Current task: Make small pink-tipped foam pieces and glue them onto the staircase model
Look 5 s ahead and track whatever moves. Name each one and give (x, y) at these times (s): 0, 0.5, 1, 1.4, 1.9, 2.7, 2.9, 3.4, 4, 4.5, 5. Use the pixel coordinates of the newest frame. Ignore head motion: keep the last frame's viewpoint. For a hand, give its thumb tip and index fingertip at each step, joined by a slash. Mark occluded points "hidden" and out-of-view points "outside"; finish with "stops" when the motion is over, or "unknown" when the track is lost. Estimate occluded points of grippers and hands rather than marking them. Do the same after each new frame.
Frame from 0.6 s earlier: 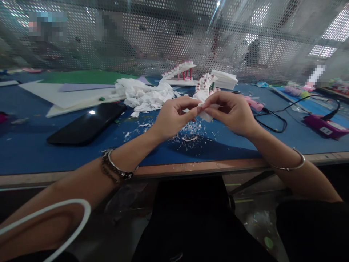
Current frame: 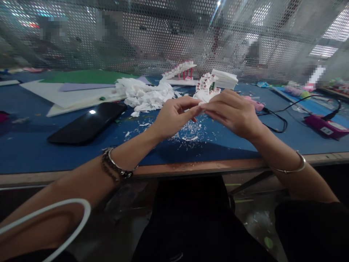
left hand: (206, 108)/(207, 110) (207, 110)/(210, 111) (208, 117)/(211, 112) (203, 109)/(212, 109) (204, 109)/(202, 106) (205, 115)/(208, 109) (205, 113)/(205, 109) (205, 108)/(202, 112) (206, 110)/(203, 116) (206, 111)/(204, 113) (207, 112)/(213, 107)
right hand: (210, 115)/(201, 110) (209, 112)/(208, 111) (207, 111)/(210, 111) (209, 106)/(209, 107) (207, 108)/(209, 107) (206, 113)/(210, 112) (207, 110)/(207, 111) (211, 112)/(202, 110) (213, 114)/(205, 111) (210, 109)/(208, 111) (209, 109)/(210, 111)

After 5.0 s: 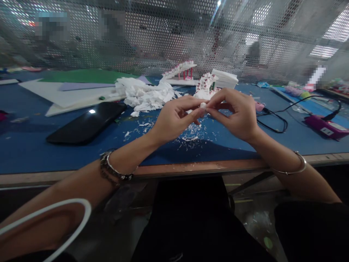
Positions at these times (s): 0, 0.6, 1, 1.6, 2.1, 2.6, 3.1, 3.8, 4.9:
pink hot glue gun: (260, 107) (260, 107) (260, 107) (260, 107) (260, 107) (260, 107) (254, 88) (246, 64) (239, 71)
left hand: (207, 112)/(213, 108) (205, 113)/(212, 104) (204, 111)/(211, 107) (202, 113)/(207, 106) (202, 112)/(206, 104) (204, 112)/(205, 105) (204, 117)/(207, 108) (199, 107)/(201, 102) (199, 108)/(201, 103)
right hand: (209, 109)/(210, 111) (207, 108)/(208, 104) (207, 110)/(207, 108) (207, 112)/(210, 110) (206, 110)/(206, 110) (244, 80)/(242, 84) unknown

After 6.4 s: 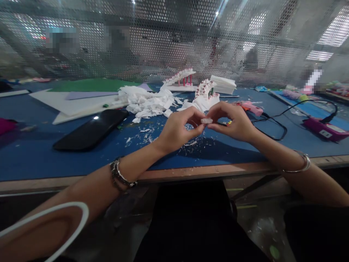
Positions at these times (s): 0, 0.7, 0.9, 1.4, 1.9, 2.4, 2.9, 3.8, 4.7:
small white foam piece: (207, 121) (206, 121) (205, 118) (204, 116) (205, 118) (206, 124) (208, 126) (206, 122) (200, 110)
red and yellow scissors: (227, 124) (227, 124) (227, 124) (227, 124) (227, 124) hidden hidden hidden (234, 128)
left hand: (205, 127)/(205, 122) (203, 125)/(206, 121) (203, 123)/(204, 119) (203, 122)/(200, 117) (200, 125)/(205, 118) (205, 127)/(208, 126) (205, 128)/(209, 127) (208, 129)/(207, 122) (197, 113)/(198, 114)
right hand: (208, 129)/(209, 118) (217, 108)/(214, 114) (216, 108)/(213, 113) (213, 118)/(214, 121) (212, 118)/(214, 120) (207, 128)/(212, 123) (210, 123)/(214, 124) (211, 126)/(212, 124) (244, 126)/(247, 129)

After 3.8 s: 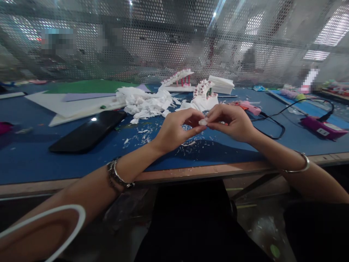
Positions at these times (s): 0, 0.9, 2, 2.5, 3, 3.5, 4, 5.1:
small white foam piece: (203, 122) (197, 110) (190, 102) (194, 105) (193, 106) (192, 110) (196, 114) (205, 119)
red and yellow scissors: hidden (233, 128) (216, 116) (217, 116) (219, 119) (218, 121) (221, 120) (220, 134)
left hand: (206, 129)/(205, 122) (195, 113)/(196, 114) (189, 104)/(186, 105) (194, 109)/(193, 109) (194, 108)/(193, 112) (198, 115)/(196, 114) (197, 111)/(196, 113) (205, 124)/(208, 121)
right hand: (209, 126)/(210, 124) (242, 126)/(245, 128) (208, 130)/(219, 118) (208, 127)/(221, 116) (208, 127)/(224, 123) (206, 131)/(220, 121) (209, 121)/(225, 126) (208, 125)/(204, 117)

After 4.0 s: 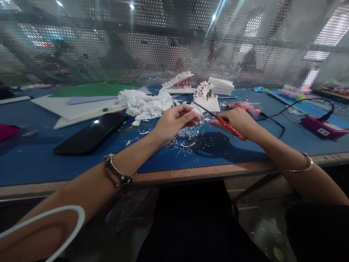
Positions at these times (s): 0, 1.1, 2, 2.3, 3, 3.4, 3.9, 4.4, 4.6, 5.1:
small white foam piece: (196, 115) (205, 120) (205, 125) (200, 118) (186, 117) (188, 133) (187, 134) (188, 137) (188, 137) (185, 131)
red and yellow scissors: (221, 121) (218, 134) stops
thin white foam sheet: (192, 107) (192, 107) (192, 107) (192, 107) (192, 107) (192, 107) (187, 111) (179, 98) (163, 100) (156, 110)
left hand: (197, 113)/(196, 115) (206, 125)/(208, 122) (205, 127)/(208, 126) (201, 118)/(203, 116) (188, 119)/(190, 117) (191, 135)/(191, 134) (190, 136)/(190, 136) (191, 139)/(191, 139) (190, 140)/(191, 137) (188, 135)/(188, 126)
right hand: (209, 122)/(225, 126) (208, 126)/(204, 118) (205, 131)/(198, 124) (216, 108)/(215, 115) (210, 119)/(211, 128) (203, 105)/(205, 108) (187, 109)/(190, 103) (183, 91)/(185, 92) (174, 92)/(172, 95) (193, 113)/(191, 109)

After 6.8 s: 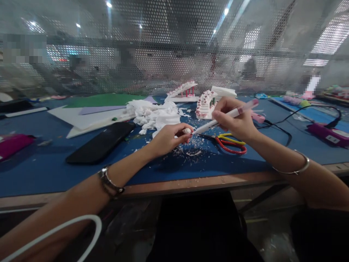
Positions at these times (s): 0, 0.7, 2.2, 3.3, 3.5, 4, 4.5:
white marker pen with pink end: (225, 117) (223, 122) (224, 129) (227, 127) (227, 126) (227, 129) (230, 125)
left hand: (193, 136)/(192, 134) (194, 138)/(194, 136) (193, 138)/(196, 135) (193, 137)/(192, 136) (194, 138)/(192, 136) (196, 139)/(194, 139) (196, 138)/(194, 143)
right hand: (211, 113)/(216, 118) (210, 115)/(205, 128) (201, 127)/(202, 133) (202, 126)/(203, 132) (202, 126)/(204, 132) (202, 127)/(202, 132) (206, 126)/(203, 132)

